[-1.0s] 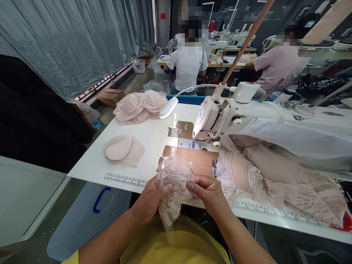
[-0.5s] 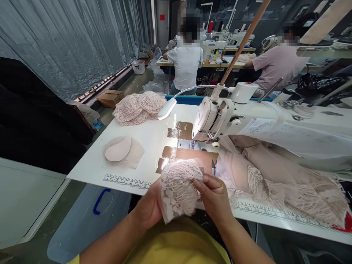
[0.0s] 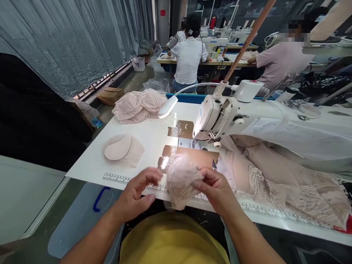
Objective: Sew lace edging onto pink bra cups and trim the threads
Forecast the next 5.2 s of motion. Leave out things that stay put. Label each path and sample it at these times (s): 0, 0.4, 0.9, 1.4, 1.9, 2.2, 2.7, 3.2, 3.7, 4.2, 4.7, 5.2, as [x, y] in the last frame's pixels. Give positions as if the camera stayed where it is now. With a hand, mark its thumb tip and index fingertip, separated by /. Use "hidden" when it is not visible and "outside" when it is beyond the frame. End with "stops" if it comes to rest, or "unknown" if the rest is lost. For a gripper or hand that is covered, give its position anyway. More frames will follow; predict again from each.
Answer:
pink lace-covered bra cup: [183, 182] [176, 198] [178, 191] [182, 186] [181, 172] [159, 140] [181, 147] [179, 143] [179, 143] [178, 143] [178, 168] [183, 170]
left hand: [158, 201]/[163, 188] [174, 196]/[172, 193] [177, 179]/[167, 183] [182, 172]/[182, 179] [171, 153]/[165, 161] [171, 138]/[165, 143] [202, 158]/[196, 164] [193, 150]/[196, 150] [191, 149]/[195, 145] [181, 150]/[188, 144] [180, 148]/[182, 146] [187, 153]/[189, 153]
right hand: [195, 182]/[197, 183] [178, 184]/[176, 188] [181, 172]/[183, 179] [185, 169]/[189, 177] [195, 159]/[194, 161] [212, 155]/[207, 156] [202, 162]/[194, 161] [201, 157]/[193, 151] [202, 158]/[192, 151] [204, 157]/[193, 151] [202, 161]/[192, 161] [205, 163]/[199, 166]

